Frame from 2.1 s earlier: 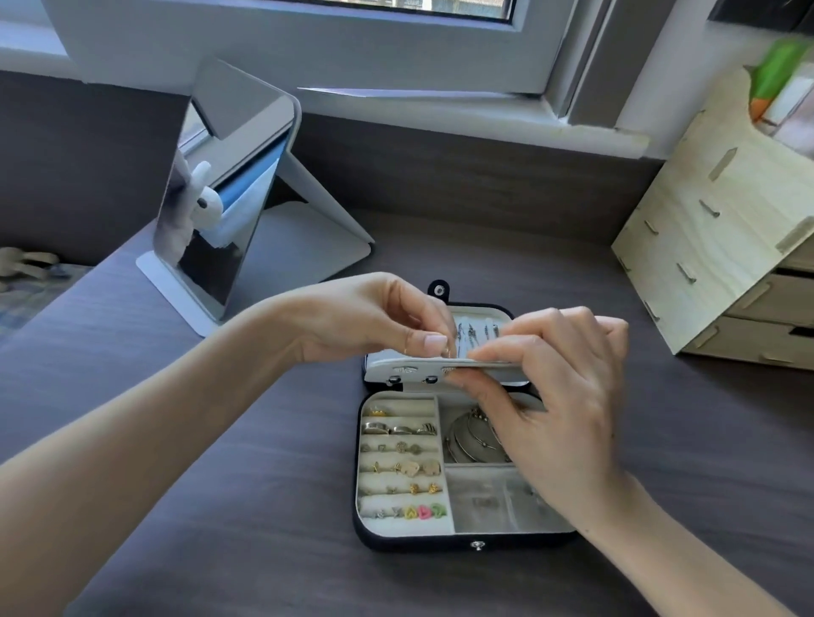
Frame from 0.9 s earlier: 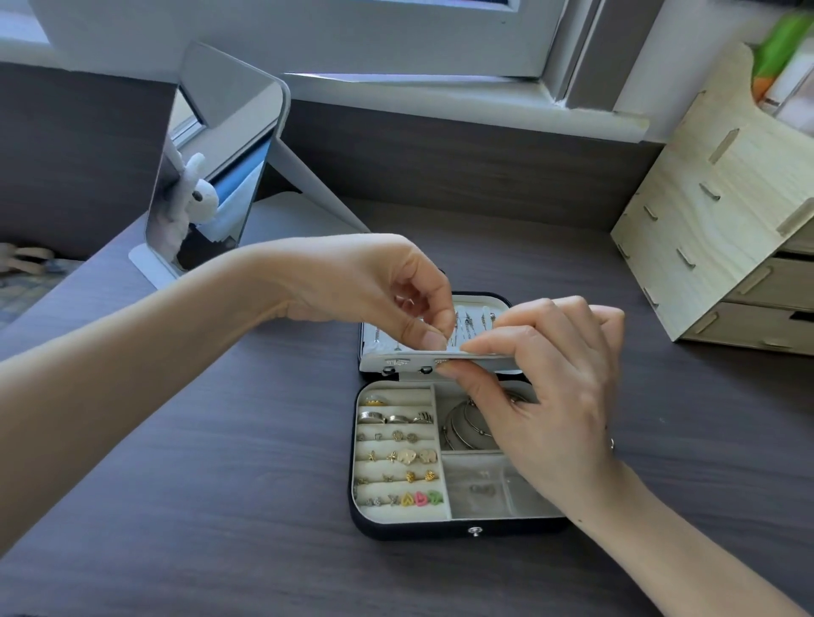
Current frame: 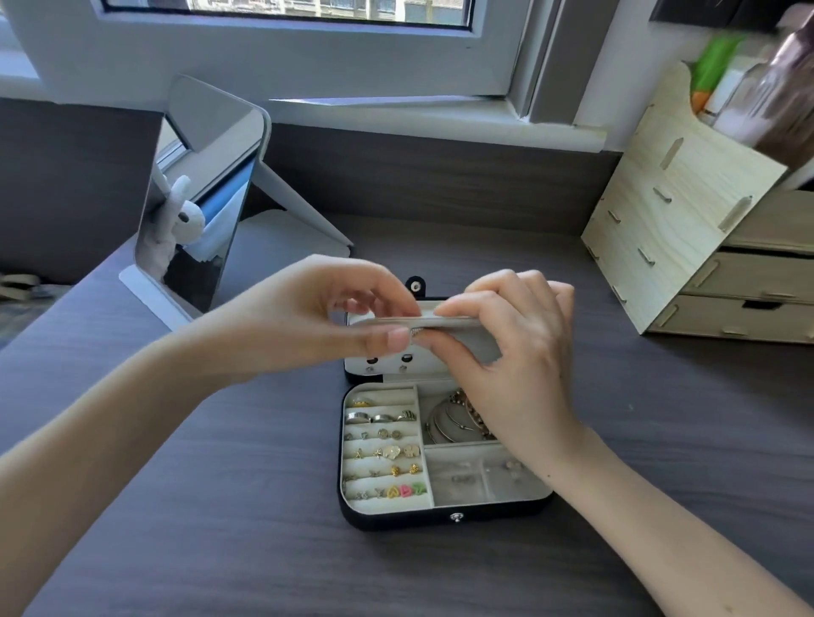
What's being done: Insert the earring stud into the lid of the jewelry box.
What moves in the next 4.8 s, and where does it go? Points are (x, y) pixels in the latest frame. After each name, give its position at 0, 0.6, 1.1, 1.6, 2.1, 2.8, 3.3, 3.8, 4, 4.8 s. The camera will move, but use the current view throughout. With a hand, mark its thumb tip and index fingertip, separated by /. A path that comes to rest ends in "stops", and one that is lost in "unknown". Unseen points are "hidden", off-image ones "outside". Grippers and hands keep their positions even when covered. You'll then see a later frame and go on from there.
jewelry box with white perforated lid panel: (420, 346) (427, 318) (425, 321) (427, 316) (425, 318) (425, 321) (415, 343) (427, 325) (429, 325) (431, 337)
white rectangular stud earring: (402, 313) (391, 281) stops
small silver ring: hidden (566, 428) (578, 382) (386, 393) stops
small gold stud earring: hidden (558, 403) (558, 403) (558, 403) (551, 385) (540, 354) (396, 311) (376, 310) (372, 323) (381, 354)
left hand: (418, 338)/(428, 326) (386, 285)/(381, 249) (373, 305)/(371, 258) (362, 313)/(357, 260) (359, 316)/(358, 262) (365, 322)/(386, 302) (385, 307)/(389, 303) (376, 306)/(386, 316) (373, 315)/(379, 329) (389, 344)/(389, 351)
right hand: (411, 322)/(436, 309) (563, 433)/(566, 430) (582, 386)/(580, 391) (389, 380)/(380, 383) (446, 361)/(442, 364) (537, 352)/(530, 353) (400, 310)/(388, 298) (377, 312)/(374, 305) (373, 319)/(376, 319) (385, 357)/(385, 356)

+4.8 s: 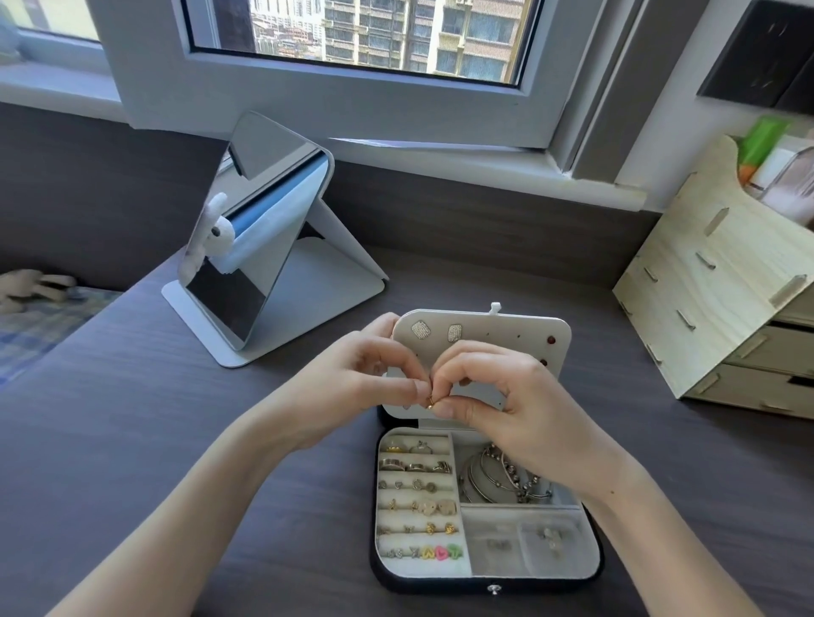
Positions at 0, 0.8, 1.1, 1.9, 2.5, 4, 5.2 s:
jewelry box with white perforated lid panel: (476, 388) (475, 380) (475, 382) (463, 369) (474, 386) (476, 423) (476, 424)
small gold stud earring: (431, 405) (436, 390) (430, 391) (486, 339) (495, 366) (494, 420) (492, 418)
left hand: (440, 395)/(437, 401) (442, 377)/(440, 392) (441, 378)/(436, 391) (399, 333)/(415, 340) (387, 326)/(391, 335) (503, 408)/(509, 417) (509, 409)/(508, 415)
right hand: (429, 405)/(430, 405) (435, 388)/(438, 392) (426, 395)/(428, 394) (483, 340)/(489, 339) (493, 358)/(506, 350) (502, 398)/(515, 403) (504, 397)/(513, 404)

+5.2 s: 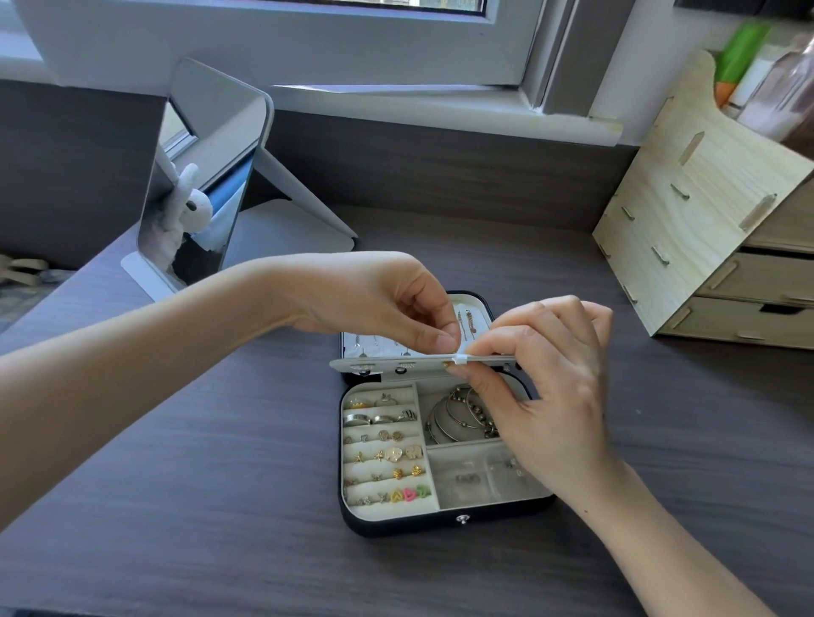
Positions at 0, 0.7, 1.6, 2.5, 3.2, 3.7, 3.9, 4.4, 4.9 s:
jewelry box with white perforated lid panel: (430, 368) (450, 343) (438, 326) (418, 327) (421, 320) (420, 320) (418, 320) (425, 316) (425, 317)
small gold stud earring: (450, 363) (431, 272) stops
dangling pearl earring: hidden hidden (568, 404) (422, 292) (443, 305) (434, 295) (426, 304) (432, 318) (432, 318)
left hand: (459, 350)/(461, 356) (448, 323)/(456, 304) (452, 283)/(440, 269) (427, 277)/(419, 292) (397, 273)/(413, 246) (370, 270)/(397, 237) (372, 271)/(398, 238) (368, 271)/(393, 246) (372, 272)/(404, 249)
right hand: (454, 338)/(467, 345) (476, 308)/(495, 281) (571, 404)/(571, 410) (438, 279)/(434, 281) (448, 292)/(451, 311) (441, 283)/(442, 304) (424, 288)/(433, 307) (550, 383)/(541, 386) (569, 395)/(567, 399)

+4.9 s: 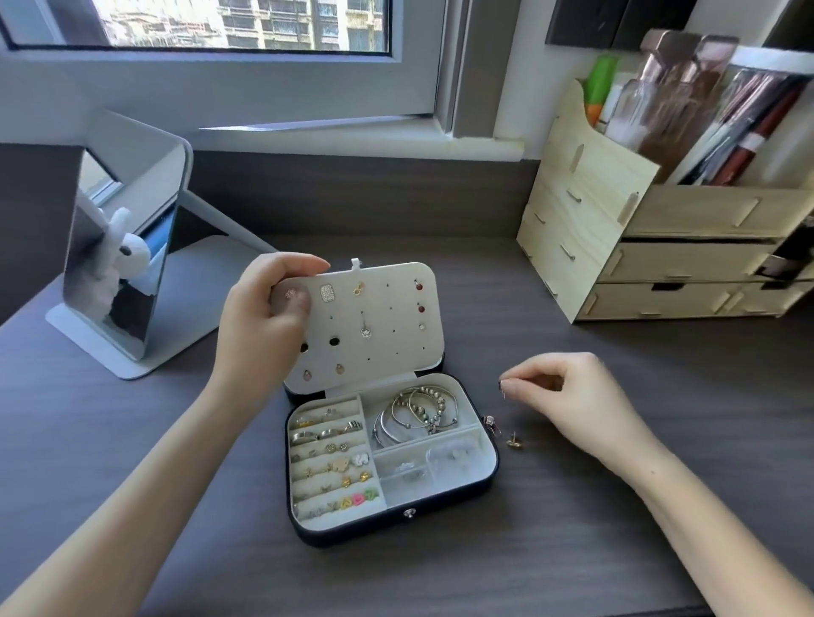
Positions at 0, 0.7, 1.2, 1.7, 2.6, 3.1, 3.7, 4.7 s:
jewelry box with white perforated lid panel: (361, 331) (363, 340) (359, 335) (349, 337) (344, 328) (355, 372) (352, 384) (355, 387)
black clover stud earring: (501, 388) (365, 305) (357, 314) (352, 322) (307, 330) (320, 385) (324, 395) (326, 398)
left hand: (305, 295)/(330, 270) (357, 294)/(360, 294) (351, 294)/(355, 304) (334, 285)/(333, 297) (258, 301)/(275, 306) (298, 362)/(290, 368) (317, 378)/(303, 387) (319, 385)/(310, 388)
right hand: (500, 384)/(498, 387) (362, 281)/(358, 306) (345, 308)/(352, 303) (339, 305)/(349, 307) (290, 326)/(314, 312) (299, 363)/(342, 355) (300, 373)/(344, 369) (303, 374)/(346, 372)

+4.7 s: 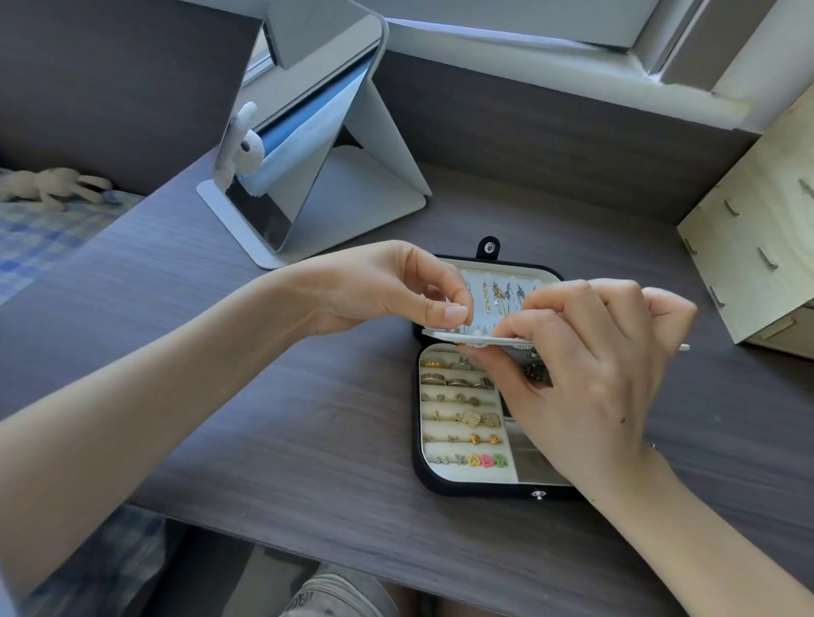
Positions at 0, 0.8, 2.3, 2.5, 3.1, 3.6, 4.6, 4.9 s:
jewelry box with white perforated lid panel: (515, 346) (517, 346) (513, 283) (516, 284) stops
black clover stud earring: (463, 346) (466, 345) (471, 269) stops
gold stud earring with round head: hidden hidden hidden (642, 448) (486, 260) (478, 259) (485, 297) (513, 275)
left hand: (473, 332)/(468, 332) (472, 328)/(464, 335) (448, 237)/(452, 207) (449, 242)/(460, 204) (481, 257)/(485, 262) (486, 263)/(479, 276) (487, 264)/(474, 265) (468, 246)/(466, 255)
right hand: (466, 316)/(506, 326) (470, 315)/(510, 326) (645, 459)/(642, 453) (641, 452)/(651, 460) (483, 263)/(478, 258) (477, 270)/(466, 267) (476, 288)/(475, 296) (505, 274)/(504, 272)

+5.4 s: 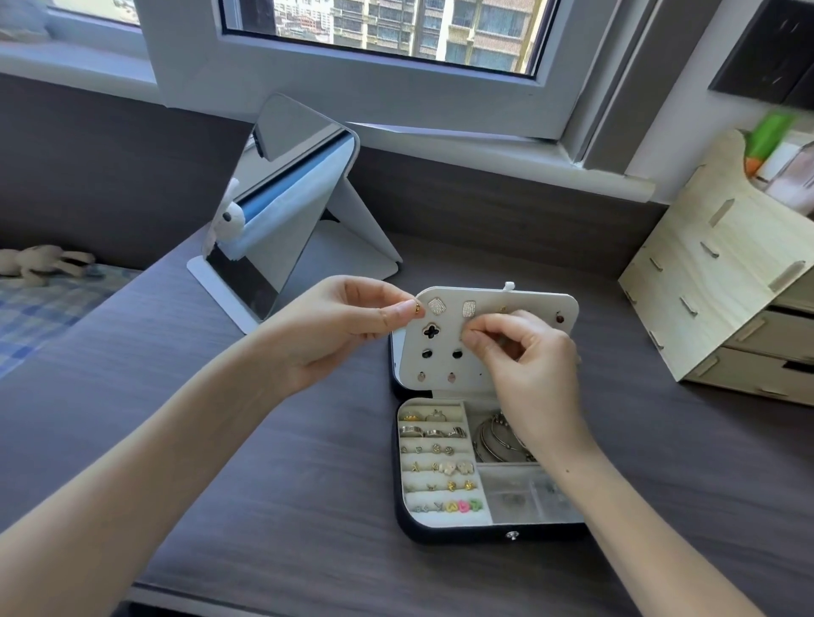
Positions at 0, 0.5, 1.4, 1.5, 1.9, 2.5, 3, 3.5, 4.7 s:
jewelry box with white perforated lid panel: (481, 346) (476, 357) (490, 388) (490, 388) (489, 394) (487, 396) (487, 395) (480, 365) (487, 343)
gold stud earring with round head: (463, 333) (466, 352) (473, 389) (473, 390) (474, 397) (474, 398) (474, 398) (469, 364) hidden
left hand: (417, 314)/(428, 326) (413, 341)/(417, 345) (473, 374)/(481, 382) (473, 376)/(479, 384) (486, 384)/(482, 384) (481, 391)/(478, 384) (478, 386)/(476, 391) (493, 320)/(484, 347) (476, 305)/(492, 297)
right hand: (463, 328)/(457, 326) (465, 337)/(502, 301) (470, 374)/(514, 367) (470, 373)/(514, 369) (473, 376)/(513, 375) (473, 378)/(513, 377) (473, 377)/(513, 375) (470, 347)/(500, 325) (612, 412)/(612, 419)

